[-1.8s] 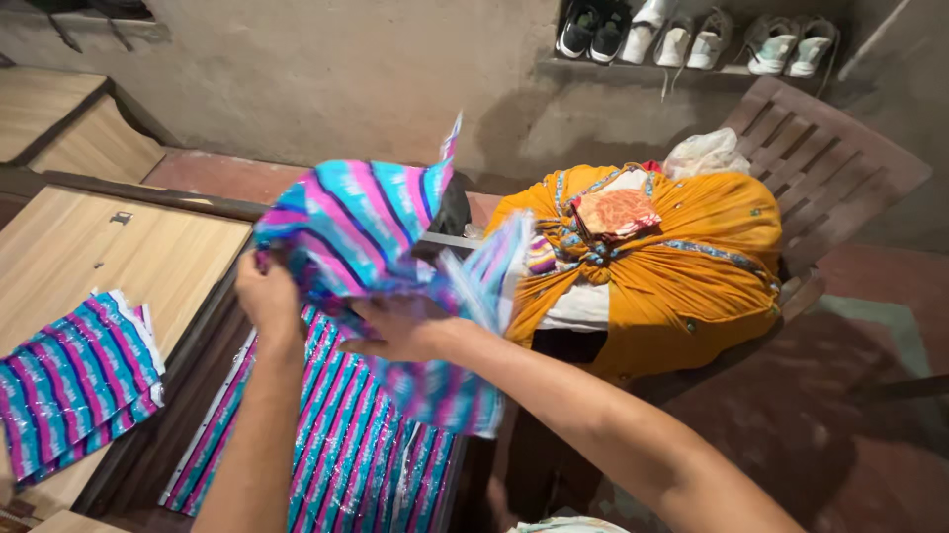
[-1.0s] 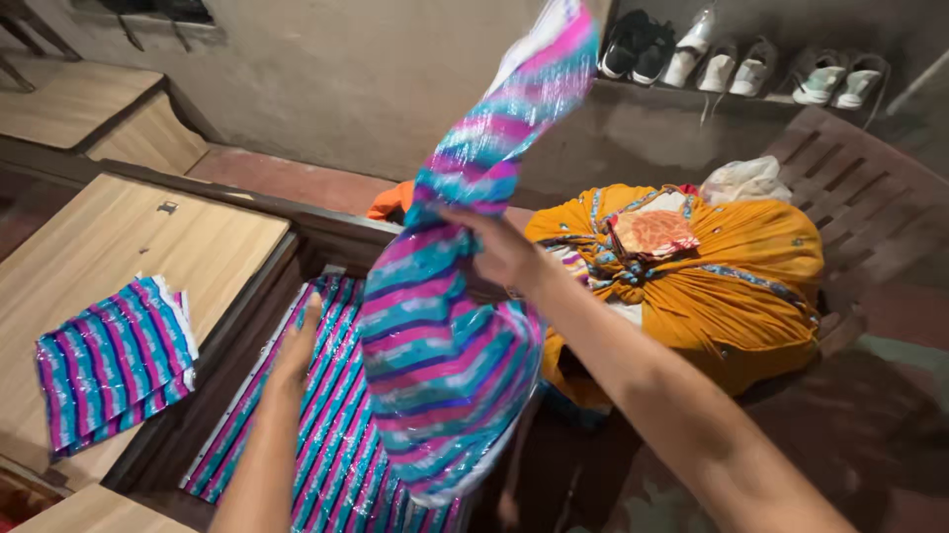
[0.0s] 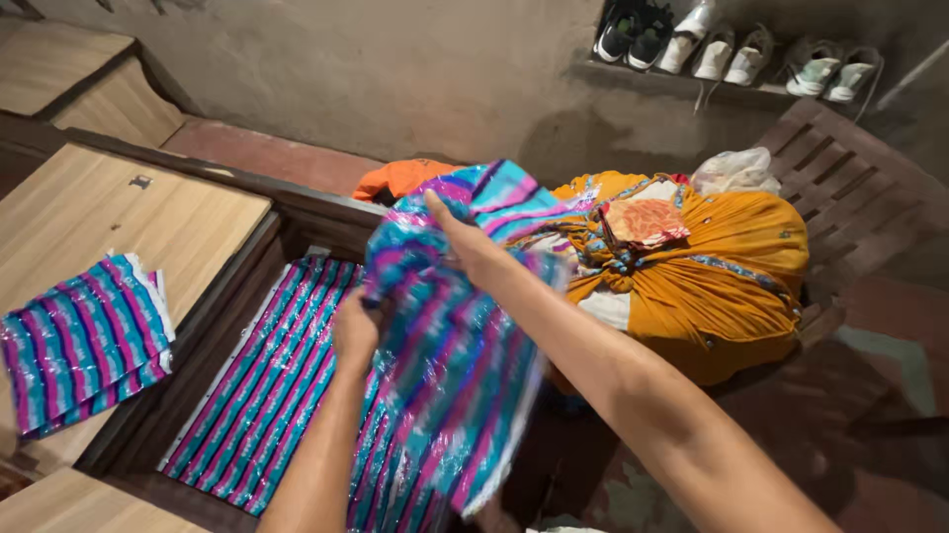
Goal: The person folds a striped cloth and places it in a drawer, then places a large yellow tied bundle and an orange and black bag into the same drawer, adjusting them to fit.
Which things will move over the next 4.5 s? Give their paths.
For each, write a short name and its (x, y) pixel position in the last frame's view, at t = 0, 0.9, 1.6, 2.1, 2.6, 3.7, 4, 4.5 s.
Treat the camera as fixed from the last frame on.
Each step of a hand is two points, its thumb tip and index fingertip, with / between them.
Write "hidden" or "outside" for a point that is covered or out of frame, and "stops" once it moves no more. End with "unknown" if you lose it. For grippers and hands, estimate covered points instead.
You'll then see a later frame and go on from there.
shiny blue and pink striped sheet: (460, 318) (462, 303) (364, 321) (306, 398) (206, 412) (124, 279) (84, 250) (83, 294)
left hand: (386, 303)/(377, 293) (388, 331)/(330, 287) (229, 298)/(222, 303) (202, 362)/(151, 331) (34, 375)/(25, 342) (111, 329)/(61, 315) (115, 330)/(72, 318) (133, 328)/(91, 320)
right hand: (431, 199)/(436, 216) (393, 219)/(404, 234) (335, 271)/(337, 202) (245, 289)/(236, 278) (174, 346)/(180, 330) (128, 299)/(112, 276) (99, 283)/(84, 258) (96, 308)/(86, 276)

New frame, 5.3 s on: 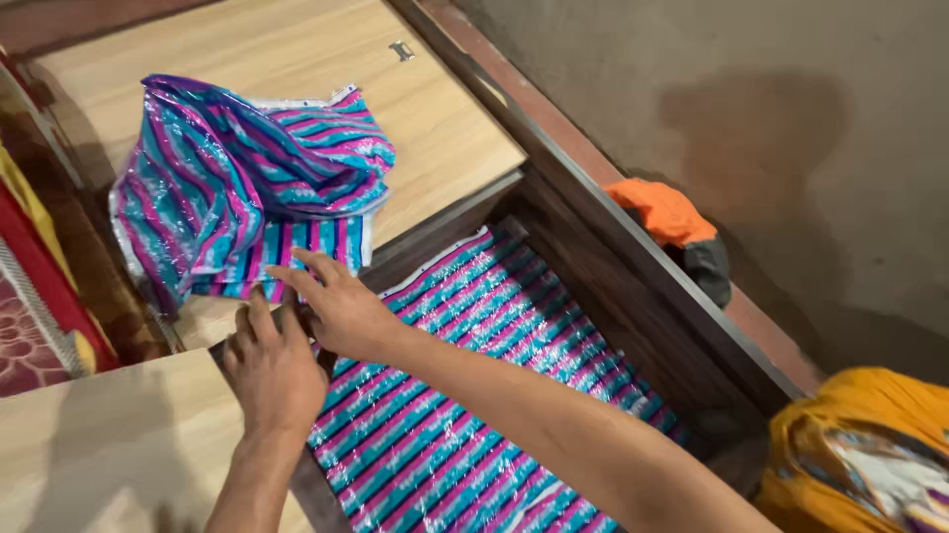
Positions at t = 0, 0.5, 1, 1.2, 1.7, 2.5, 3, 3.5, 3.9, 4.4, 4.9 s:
left hand: (322, 348)/(282, 293) outside/(306, 473) outside outside outside outside outside outside/(899, 528) outside outside outside
right hand: (304, 315)/(269, 266) (332, 527)/(269, 475) outside outside outside outside outside outside outside outside outside

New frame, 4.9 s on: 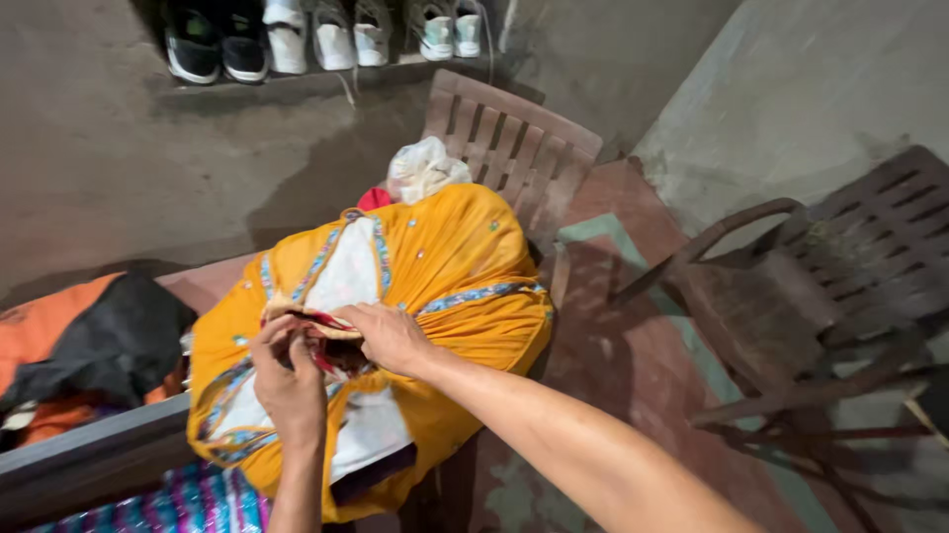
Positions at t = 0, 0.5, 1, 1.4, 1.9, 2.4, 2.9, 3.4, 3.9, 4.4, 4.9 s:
orange and red patterned folded cloth: (316, 329) (199, 449) outside hidden hidden hidden hidden hidden hidden hidden hidden
left hand: (299, 339)/(286, 322) (233, 472)/(170, 424) outside unknown
right hand: (359, 336)/(335, 313) (209, 424)/(188, 398) outside unknown

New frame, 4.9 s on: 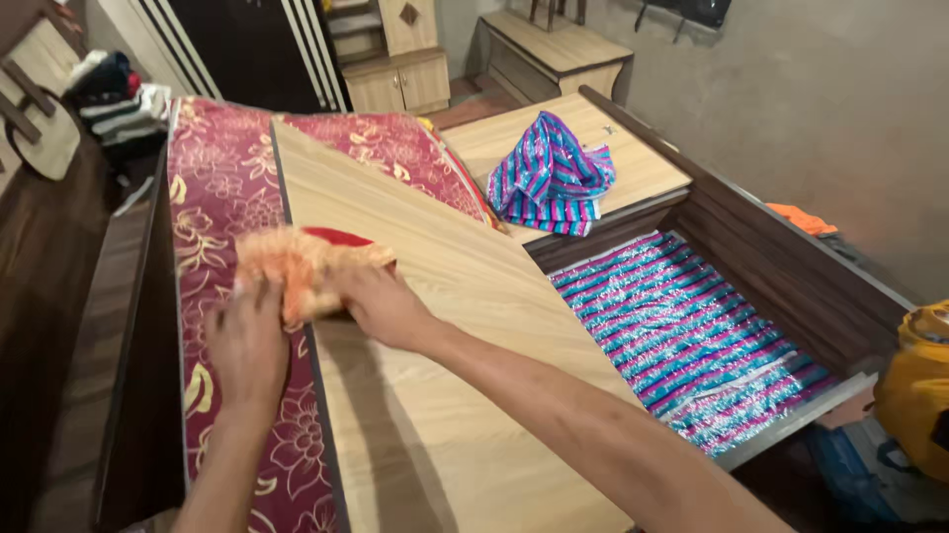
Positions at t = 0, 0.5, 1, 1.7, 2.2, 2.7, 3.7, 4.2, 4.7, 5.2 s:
orange and red patterned folded cloth: (308, 269) (331, 279) (355, 279) (355, 279) hidden hidden hidden hidden hidden hidden
small purple, yellow and white striped sock: outside outside outside outside outside outside outside outside outside (943, 348)
left hand: (263, 315)/(272, 279) (301, 373)/(304, 311) (333, 300)/(307, 263) (502, 314)/(484, 246) (712, 326)/(707, 265) (809, 284)/(815, 227) outside outside outside outside
right hand: (350, 299)/(318, 280) (356, 332)/(324, 292) (353, 315)/(341, 274) (504, 297)/(499, 257) (719, 293)/(718, 251) (834, 269)/(841, 229) outside outside outside outside

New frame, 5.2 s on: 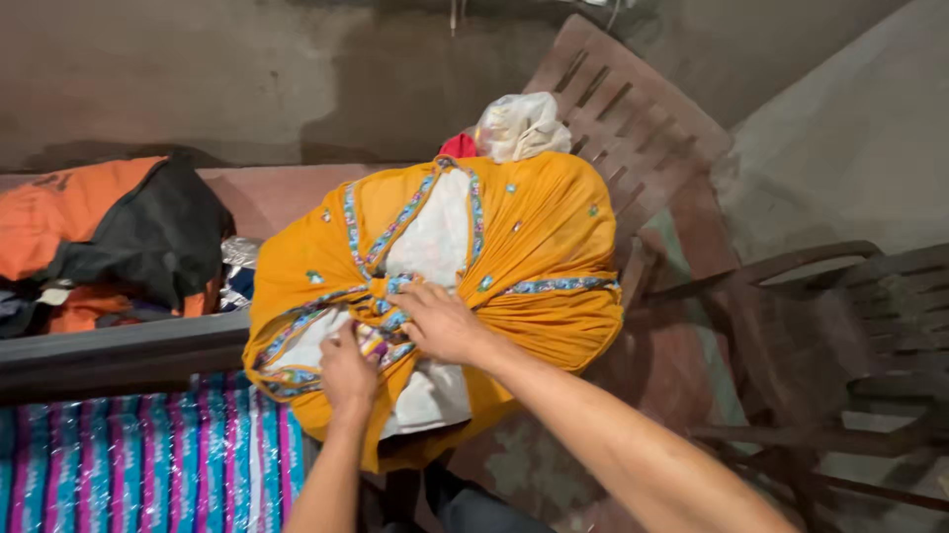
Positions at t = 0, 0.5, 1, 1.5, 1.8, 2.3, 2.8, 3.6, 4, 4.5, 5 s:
small purple, yellow and white striped sock: (374, 343) (399, 266) (462, 234) (457, 152) stops
left hand: (377, 354)/(348, 320) (418, 266)/(399, 247) (468, 216)/(452, 190) (439, 259)/(431, 242) (428, 291)/(422, 277) (439, 330)/(436, 295) (403, 344)/(376, 283) (401, 355)/(360, 299) (413, 378)/(388, 342) (411, 344)/(367, 300) (423, 341)/(413, 317)
right hand: (409, 329)/(392, 295) (419, 261)/(410, 245) (489, 221)/(486, 216) (460, 252)/(454, 231) (442, 293)/(432, 267) (442, 332)/(446, 299) (448, 332)/(434, 295) (415, 353)/(423, 317) (433, 356)/(428, 306) (423, 349)/(448, 328) (449, 376)/(439, 314)

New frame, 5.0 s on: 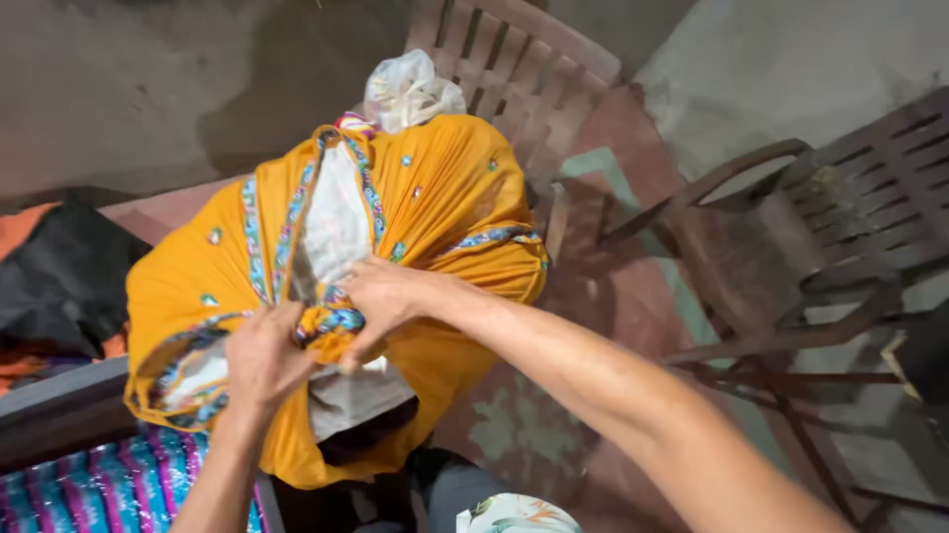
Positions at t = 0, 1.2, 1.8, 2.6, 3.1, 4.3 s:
large yellow tied bundle: (334, 296) (333, 282) (209, 506) hidden outside outside
left hand: (322, 339)/(303, 318) (316, 337)/(271, 307) (223, 384)/(170, 355) outside outside outside
right hand: (355, 367)/(336, 306) (394, 305)/(376, 290) (332, 306)/(352, 306) outside outside outside

